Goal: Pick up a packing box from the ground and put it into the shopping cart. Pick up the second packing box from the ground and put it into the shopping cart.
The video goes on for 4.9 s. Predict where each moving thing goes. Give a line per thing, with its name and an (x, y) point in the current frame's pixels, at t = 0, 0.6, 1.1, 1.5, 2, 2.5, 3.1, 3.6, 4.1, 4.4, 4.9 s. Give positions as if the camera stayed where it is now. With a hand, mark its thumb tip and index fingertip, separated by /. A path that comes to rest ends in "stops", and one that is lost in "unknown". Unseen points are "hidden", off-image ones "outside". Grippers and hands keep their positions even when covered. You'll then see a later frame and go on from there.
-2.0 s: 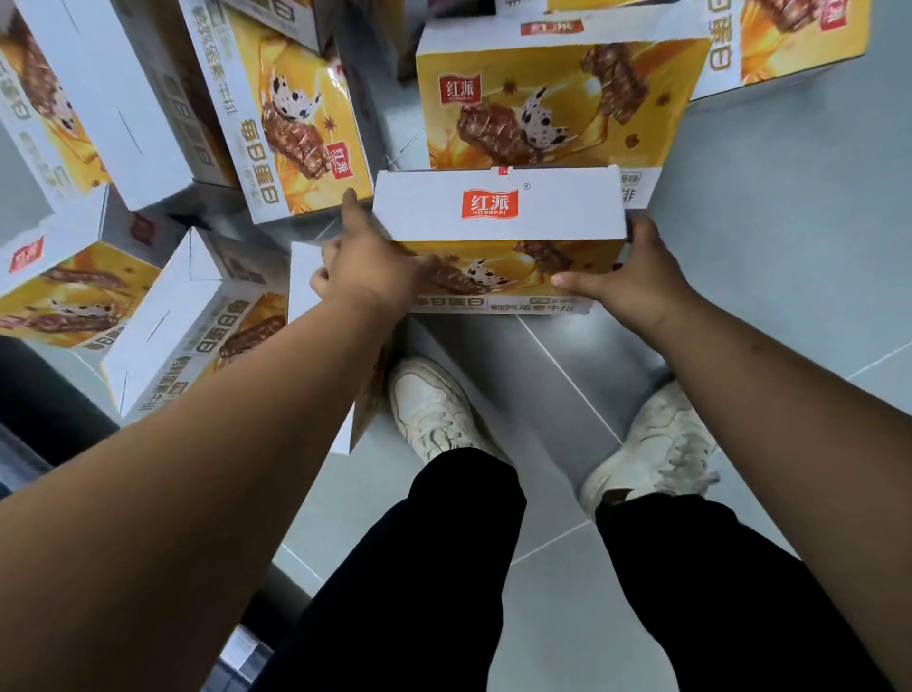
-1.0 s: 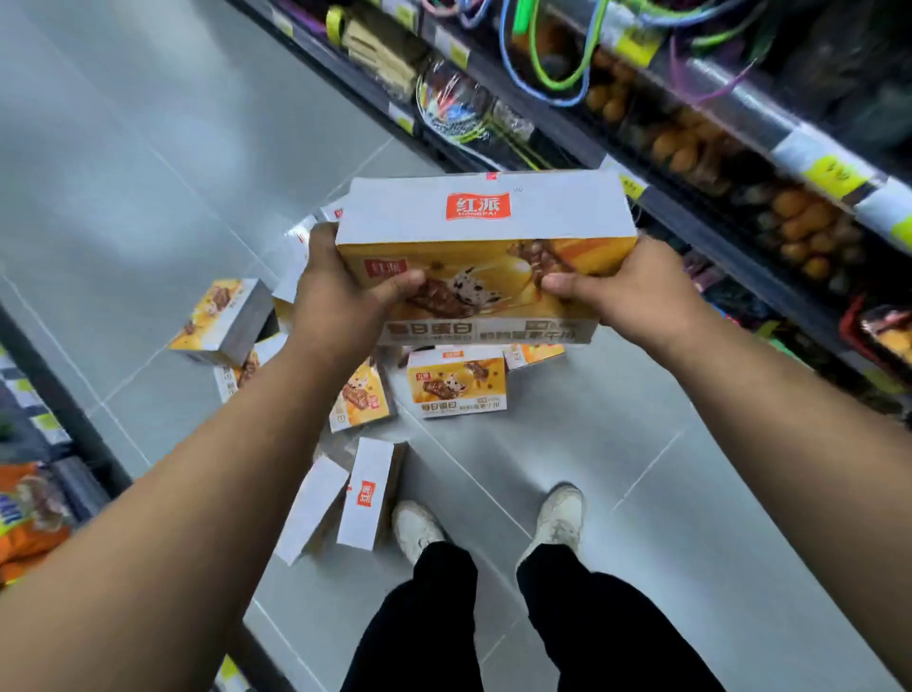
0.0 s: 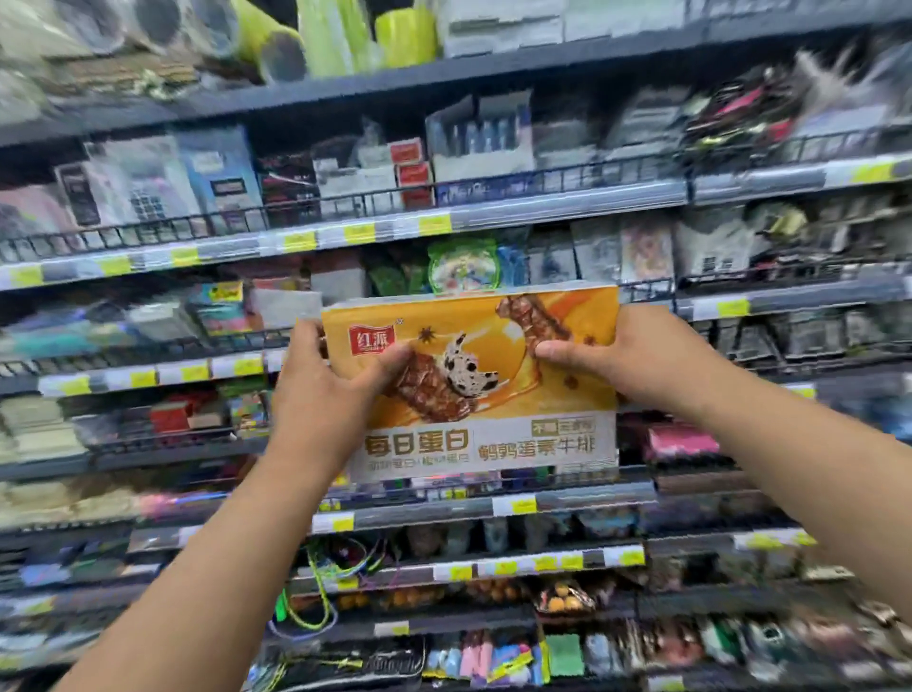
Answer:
yellow and white snack box: (475, 382) outside outside outside outside outside outside outside outside outside outside
left hand: (406, 340)/(351, 331) outside outside outside outside outside outside outside outside outside outside
right hand: (539, 346)/(579, 367) outside outside unknown

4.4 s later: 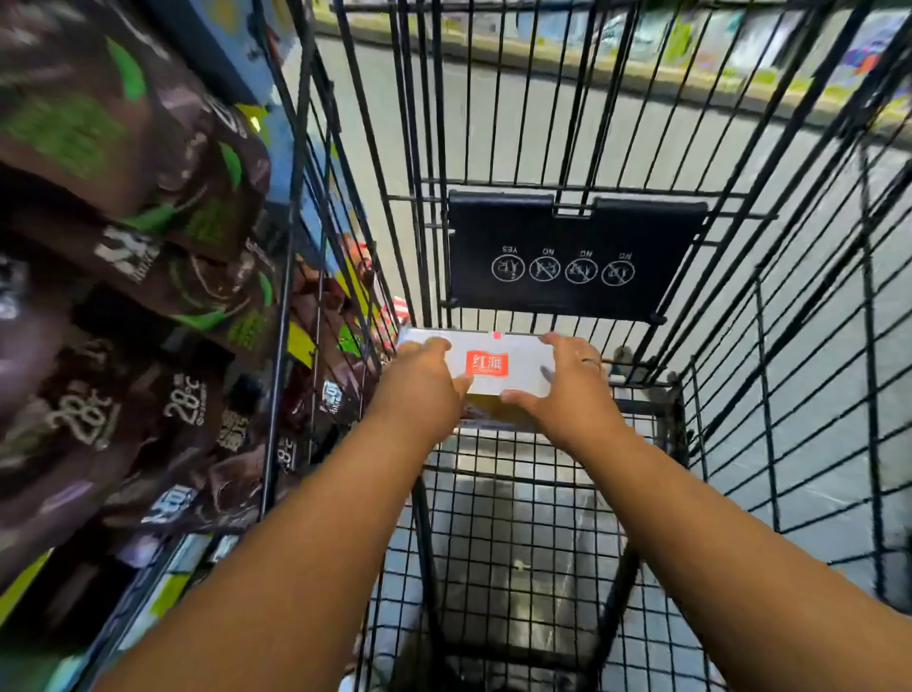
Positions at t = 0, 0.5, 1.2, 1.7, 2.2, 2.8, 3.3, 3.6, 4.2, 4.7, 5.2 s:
yellow and white snack box: (484, 377) (505, 402) stops

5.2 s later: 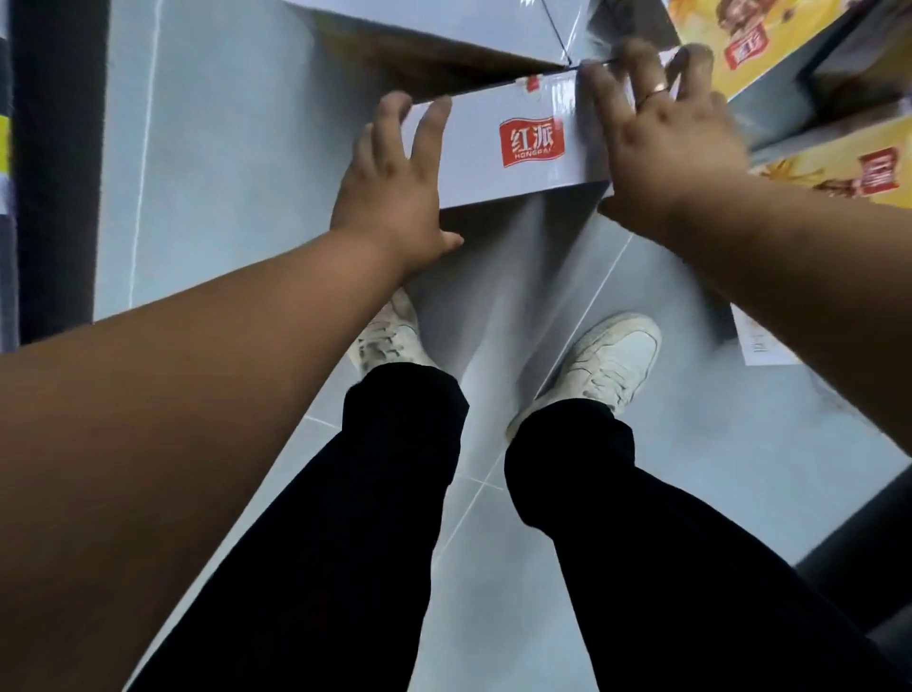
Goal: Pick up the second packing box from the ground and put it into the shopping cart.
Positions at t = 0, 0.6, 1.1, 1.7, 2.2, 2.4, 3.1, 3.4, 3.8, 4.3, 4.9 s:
yellow and white snack box: (513, 143) (523, 43) hidden hidden hidden hidden hidden hidden hidden hidden outside
left hand: (460, 225)/(434, 94) (373, 161)/outside unknown
right hand: (617, 183)/(609, 44) (705, 137)/outside unknown

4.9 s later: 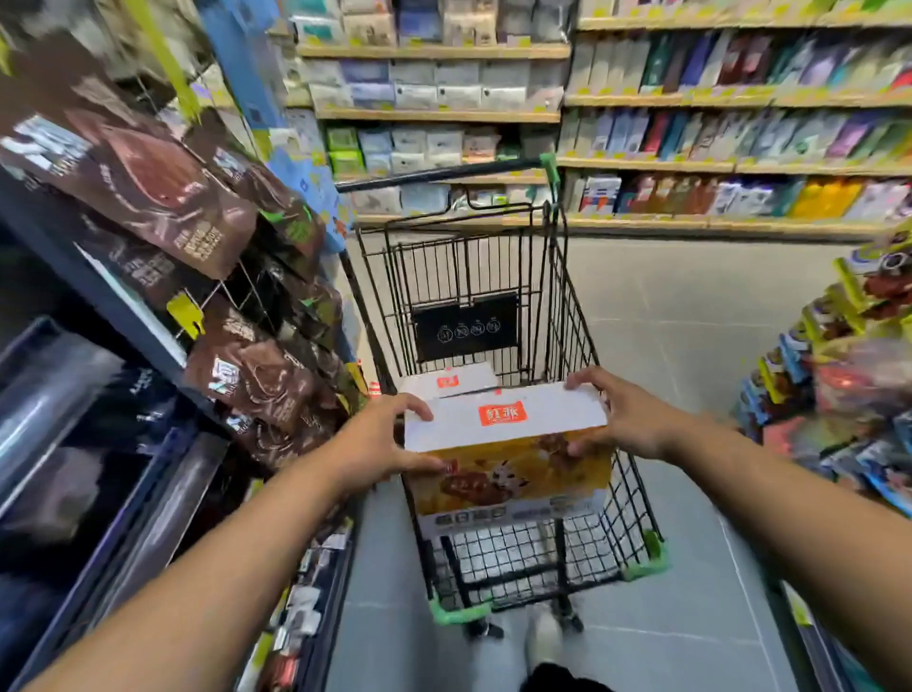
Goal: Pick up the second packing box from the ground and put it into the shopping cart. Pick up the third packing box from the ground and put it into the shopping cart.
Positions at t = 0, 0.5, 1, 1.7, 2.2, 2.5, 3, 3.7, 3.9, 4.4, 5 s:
yellow and white snack box: (509, 457) (491, 442) (467, 416) (462, 415) (467, 416) (467, 416) (467, 416) hidden hidden hidden hidden
left hand: (446, 466)/(431, 423) (449, 472)/(436, 419) (423, 427)/(418, 395) (419, 417)/(415, 399) (446, 391)/(429, 344) (435, 330)/(393, 239) unknown
right hand: (571, 451)/(565, 391) (537, 449)/(530, 393) (502, 430)/(496, 384) (493, 423)/(491, 390) (482, 394)/(482, 344) (453, 328)/(450, 237) unknown

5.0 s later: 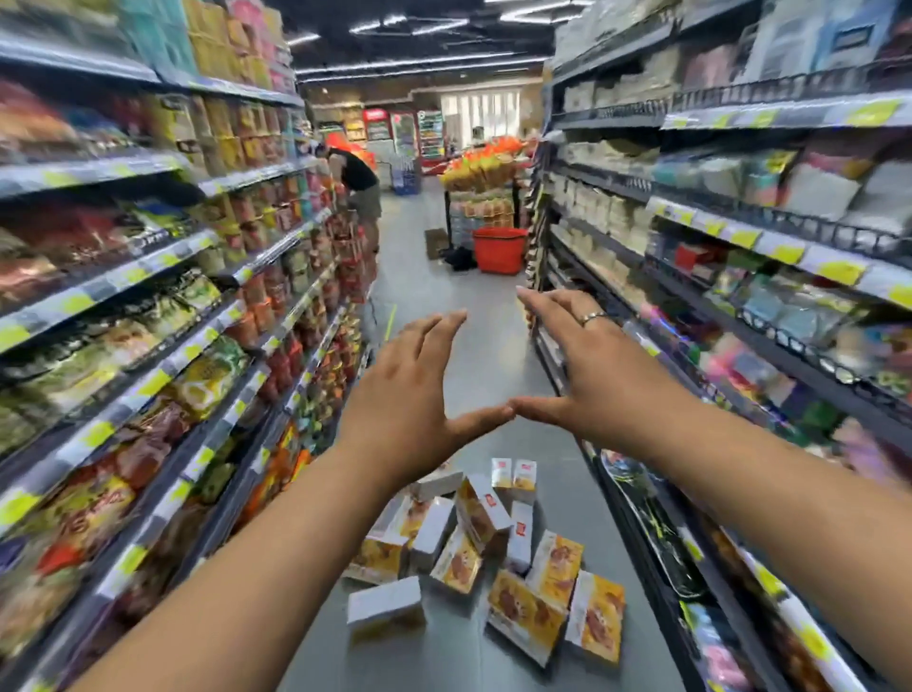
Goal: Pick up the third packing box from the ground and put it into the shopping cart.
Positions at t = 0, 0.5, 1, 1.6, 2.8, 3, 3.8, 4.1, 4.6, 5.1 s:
yellow and white snack box: (385, 608) (385, 608) (385, 608) (385, 608) (364, 512) (336, 456) (6, 428) outside hidden hidden
left hand: (505, 402)/(455, 305) (373, 373)/(348, 325) (370, 409)/(348, 377) (381, 539)/(371, 509) (348, 528)/(341, 499) (318, 479)/(306, 448) outside unknown
right hand: (494, 403)/(507, 286) (377, 378)/(383, 317) (379, 409)/(378, 366) (382, 538)/(384, 504) (386, 510)/(373, 487) (359, 454)/(343, 430) (90, 408)/outside outside unknown

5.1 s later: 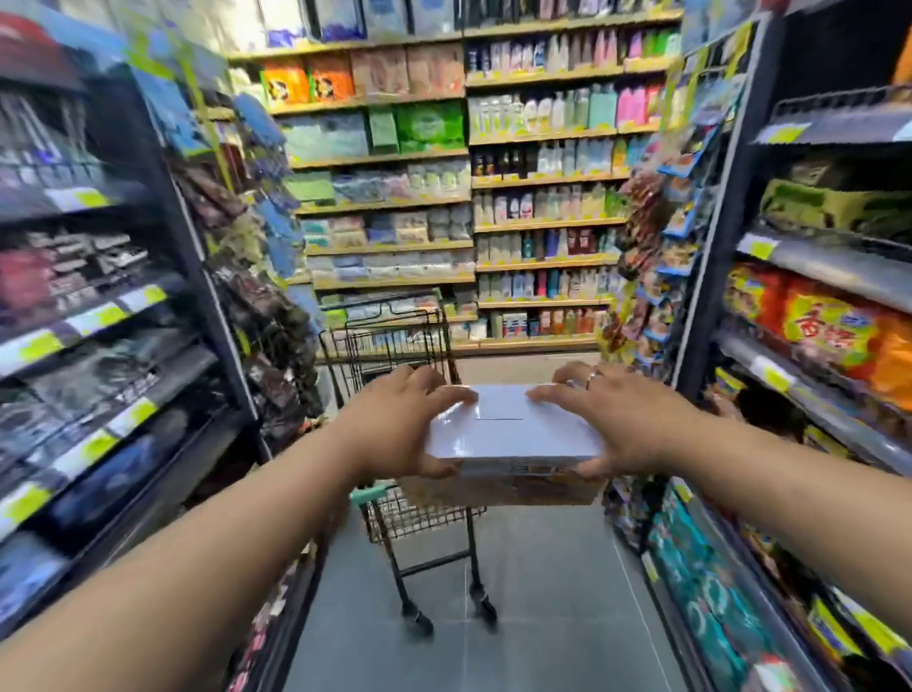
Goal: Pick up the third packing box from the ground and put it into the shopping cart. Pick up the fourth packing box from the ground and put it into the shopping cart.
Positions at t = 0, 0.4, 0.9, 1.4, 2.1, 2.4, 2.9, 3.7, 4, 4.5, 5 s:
yellow and white snack box: (504, 439) (391, 392) (395, 398) (404, 435) (396, 448) (395, 447) (385, 407) hidden hidden hidden hidden
left hand: (464, 465)/(476, 387) (366, 410)/(374, 364) (379, 406)/(378, 381) (388, 447)/(391, 425) (377, 458)/(381, 435) (380, 454)/(383, 436) (365, 405)/(359, 388) (97, 373)/(35, 326) outside unknown
right hand: (560, 469)/(520, 382) (429, 403)/(407, 361) (418, 397)/(402, 376) (422, 439)/(412, 421) (417, 459)/(407, 436) (413, 457)/(405, 434) (390, 404)/(375, 383) (128, 378)/(62, 321) outside unknown

